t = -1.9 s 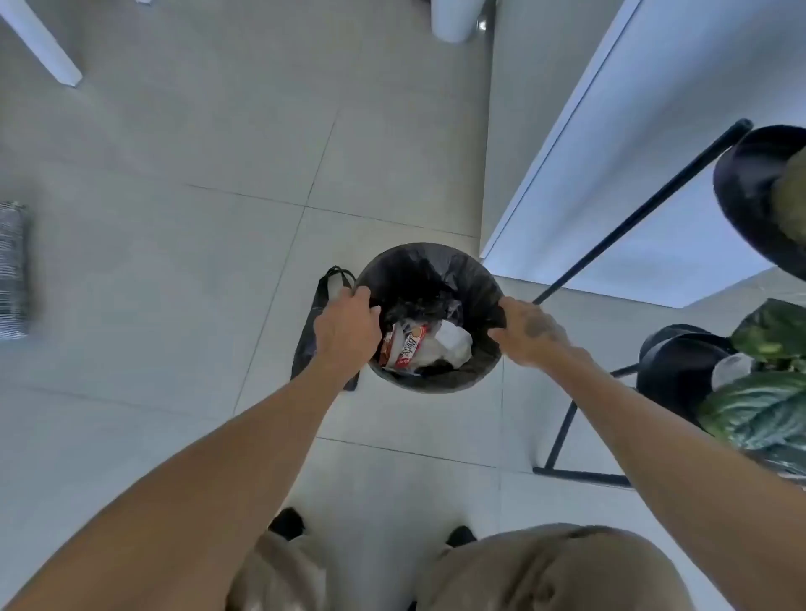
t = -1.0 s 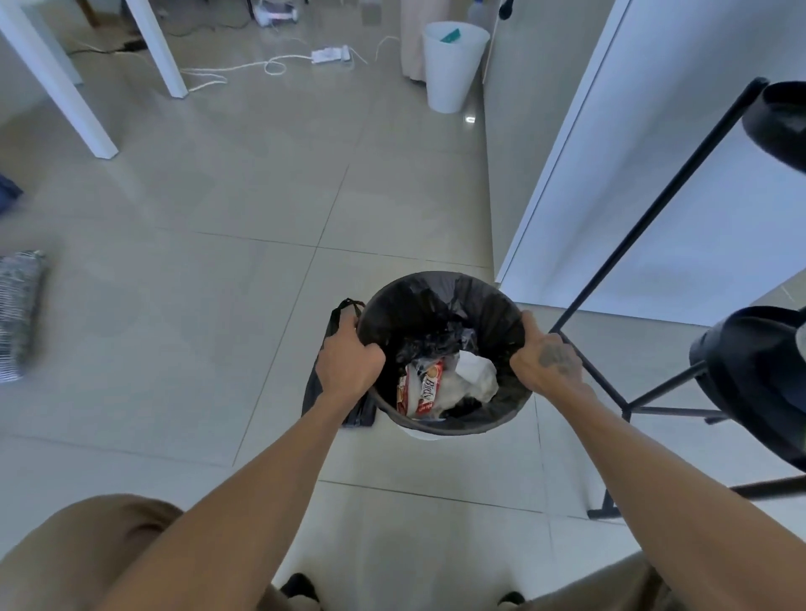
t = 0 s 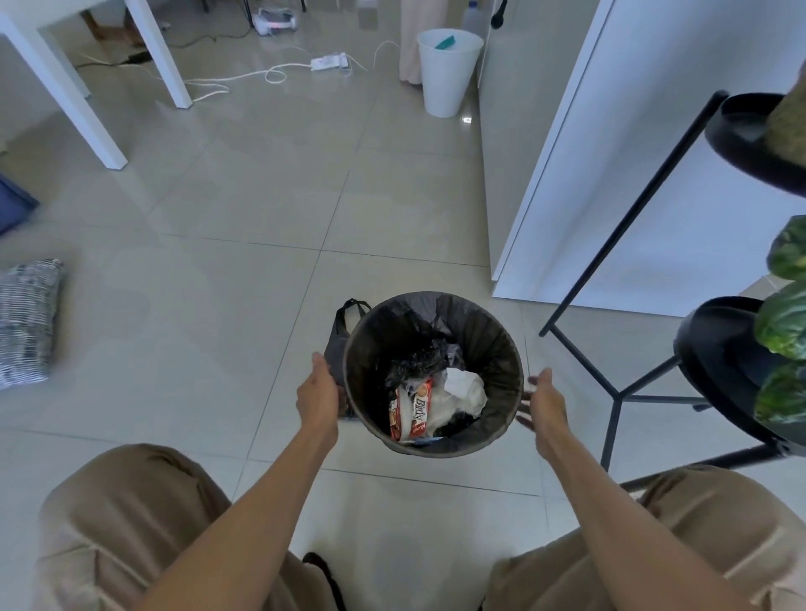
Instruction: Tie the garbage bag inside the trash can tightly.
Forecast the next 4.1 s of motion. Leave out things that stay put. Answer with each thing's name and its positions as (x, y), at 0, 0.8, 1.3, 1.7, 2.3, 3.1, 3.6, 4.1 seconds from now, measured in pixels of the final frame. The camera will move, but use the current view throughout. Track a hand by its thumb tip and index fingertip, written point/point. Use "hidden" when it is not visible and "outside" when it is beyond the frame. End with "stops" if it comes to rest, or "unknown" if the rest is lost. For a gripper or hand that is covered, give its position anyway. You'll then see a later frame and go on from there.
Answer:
filled black garbage bag: (433, 374) (432, 373) (437, 376) (436, 383) (436, 392) (435, 402) stops
left hand: (317, 358)/(344, 379) (331, 362)/(349, 378) (341, 340)/(342, 344) (356, 355)/(356, 363) (350, 338)/(353, 350) (341, 284)/(356, 291) (342, 290)/(352, 300) (365, 276)/(372, 264)
right hand: (546, 371)/(519, 383) (507, 421)/(499, 414) (523, 370)/(525, 382) (531, 381)/(528, 392) (515, 353)/(513, 365) (550, 283)/(526, 286) (551, 284)/(530, 288) (530, 282)/(518, 273)

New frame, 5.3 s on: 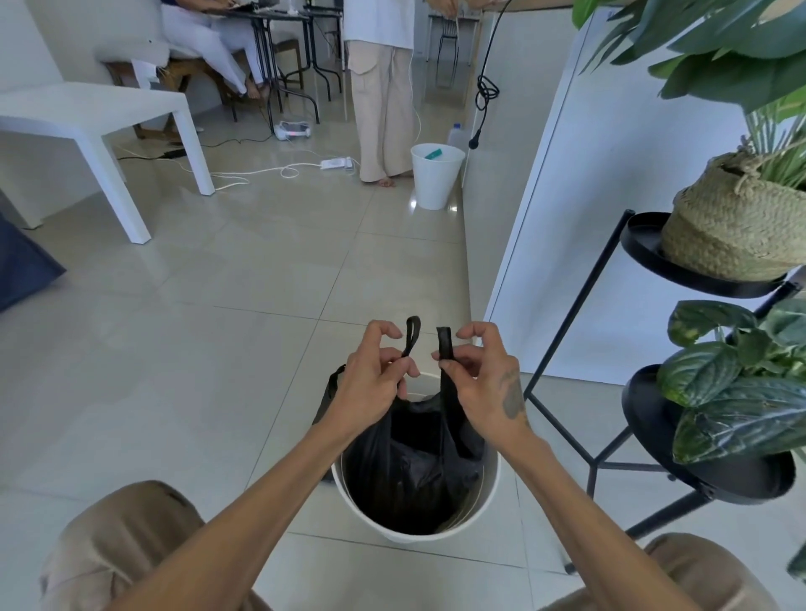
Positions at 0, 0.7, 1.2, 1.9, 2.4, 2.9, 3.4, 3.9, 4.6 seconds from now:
filled black garbage bag: (411, 460) (416, 466) (429, 469) (424, 475) (416, 467) (429, 451) (418, 456) (424, 461) (543, 511)
left hand: (404, 359)/(403, 337) (431, 380)/(438, 373) (408, 403)/(426, 383) (438, 430)/(426, 422) (383, 416)/(386, 430) (369, 347)/(364, 364) (311, 379)/(293, 390) (411, 424)/(397, 391) (527, 518)/(513, 467)
right hand: (447, 359)/(460, 342) (456, 369)/(450, 366) (454, 364)/(461, 354) (442, 412)/(443, 431) (474, 406)/(482, 423) (505, 338)/(500, 359) (534, 384)/(538, 400) (446, 435)/(476, 379) (605, 537)/(617, 521)

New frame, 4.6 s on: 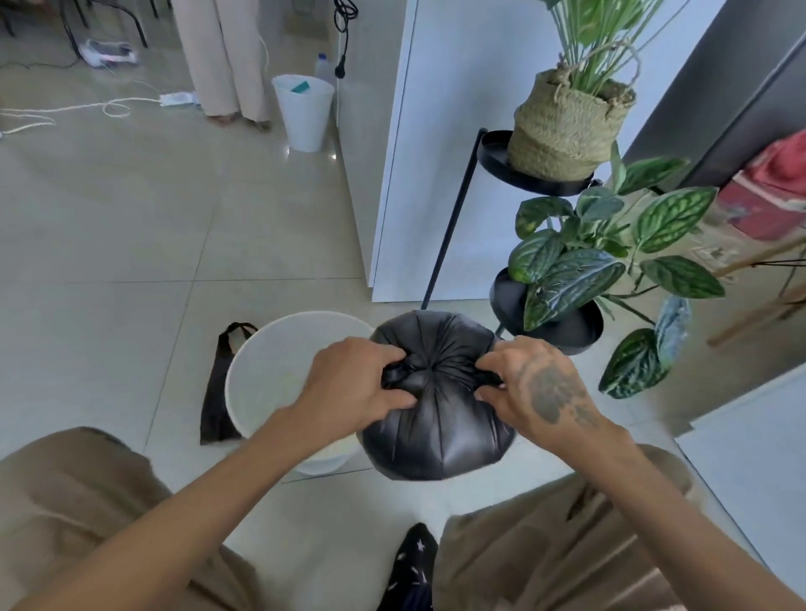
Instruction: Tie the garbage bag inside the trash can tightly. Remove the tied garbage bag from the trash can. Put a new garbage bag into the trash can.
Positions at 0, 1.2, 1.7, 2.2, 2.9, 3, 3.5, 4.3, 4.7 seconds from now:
filled black garbage bag: (437, 401) (441, 470) (404, 458) stops
empty black garbage bag: (218, 393) (218, 393) (218, 393) (218, 393) (235, 371) (235, 372) (213, 410) (217, 278) (282, 325)
left hand: (417, 396)/(403, 361) (429, 440)/(437, 423) (339, 342)/(349, 334) (216, 347)/(229, 354) (237, 411)/(226, 414) (235, 412)/(227, 407) (190, 423)/(202, 427) (182, 332)/(196, 280) (253, 365)/(256, 332)
right hand: (477, 394)/(486, 381) (469, 456)/(467, 423) (424, 391)/(424, 375) (374, 354)/(370, 343) (373, 348)/(369, 331) (372, 351)/(369, 332) (375, 371)/(369, 335) (318, 303)/(319, 310) (311, 320)/(301, 315)

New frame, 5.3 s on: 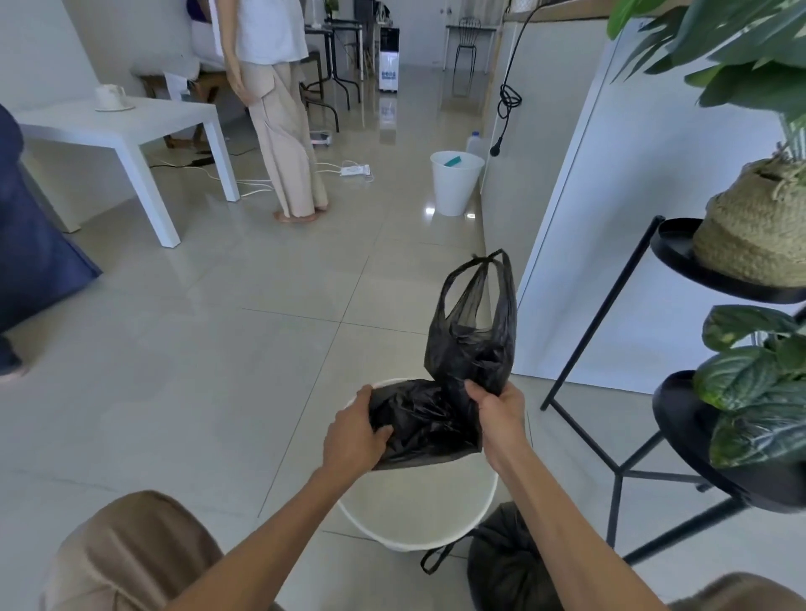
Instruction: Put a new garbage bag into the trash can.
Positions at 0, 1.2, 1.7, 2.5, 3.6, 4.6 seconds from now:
empty black garbage bag: (451, 384) (426, 403) (421, 420) (428, 442) (411, 470) (422, 419)
left hand: (390, 425)/(371, 386) (408, 387)/(420, 399) (354, 392)/(352, 392) (402, 425)/(402, 424) (383, 423)/(378, 404) (349, 433)/(332, 381)
right hand: (464, 384)/(466, 370) (440, 385)/(430, 383) (475, 381)/(480, 376) (465, 410)/(461, 396) (433, 438)/(461, 450) (515, 451)/(509, 383)

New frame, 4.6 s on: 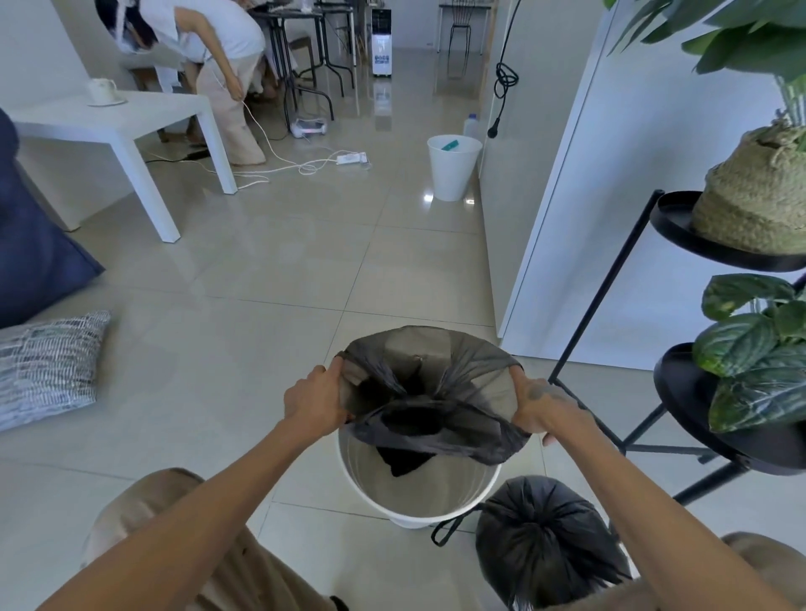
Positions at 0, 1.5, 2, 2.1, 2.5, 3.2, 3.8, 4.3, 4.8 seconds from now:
empty black garbage bag: (428, 397) (416, 419) (422, 421) (425, 422) (424, 415) (418, 420) stops
left hand: (357, 414)/(338, 365) (339, 403)/(336, 366) (351, 429)/(377, 399) (380, 418)/(392, 399) (347, 429)/(355, 392) (347, 431)/(364, 377) (339, 434)/(374, 380) (373, 403)/(385, 375) (373, 390)/(391, 361)
right hand: (519, 426)/(512, 361) (441, 460)/(454, 411) (488, 412)/(503, 369) (492, 400)/(509, 358) (536, 377)/(556, 345) (417, 448)/(437, 449) (463, 427)/(476, 379) (433, 398)/(421, 384) (436, 399)/(441, 356)

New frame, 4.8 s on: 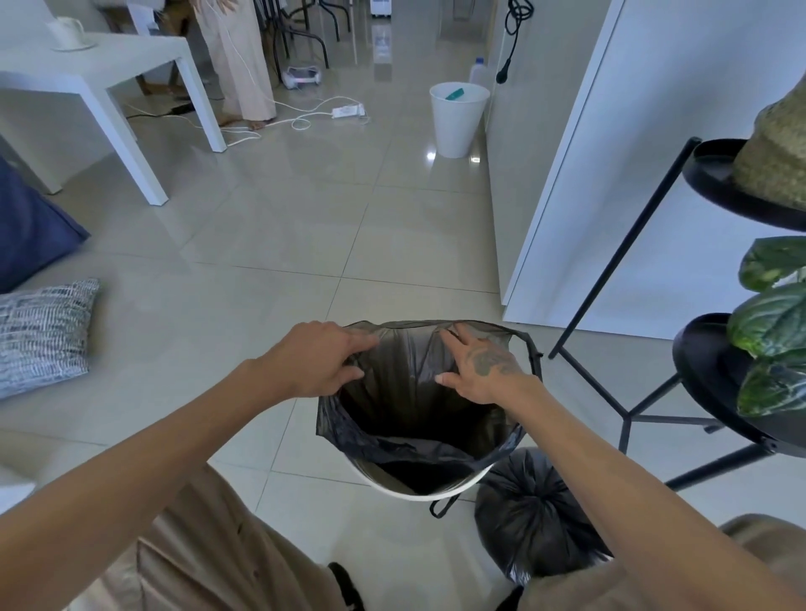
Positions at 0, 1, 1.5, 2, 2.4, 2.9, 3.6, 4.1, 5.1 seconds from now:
left hand: (367, 367)/(386, 336) (396, 336)/(391, 323) (371, 338)/(380, 347) (352, 384)/(343, 368) (356, 439)/(346, 438) (369, 477)/(340, 472) (368, 512)/(347, 464) (331, 377)/(351, 391) (300, 384)/(319, 387)
right hand: (436, 375)/(442, 328) (448, 352)/(447, 325) (460, 346)/(456, 352) (485, 396)/(487, 375) (499, 467)/(484, 453) (468, 503)/(486, 491) (501, 515)/(471, 486) (503, 415)/(510, 403) (497, 395)/(513, 389)

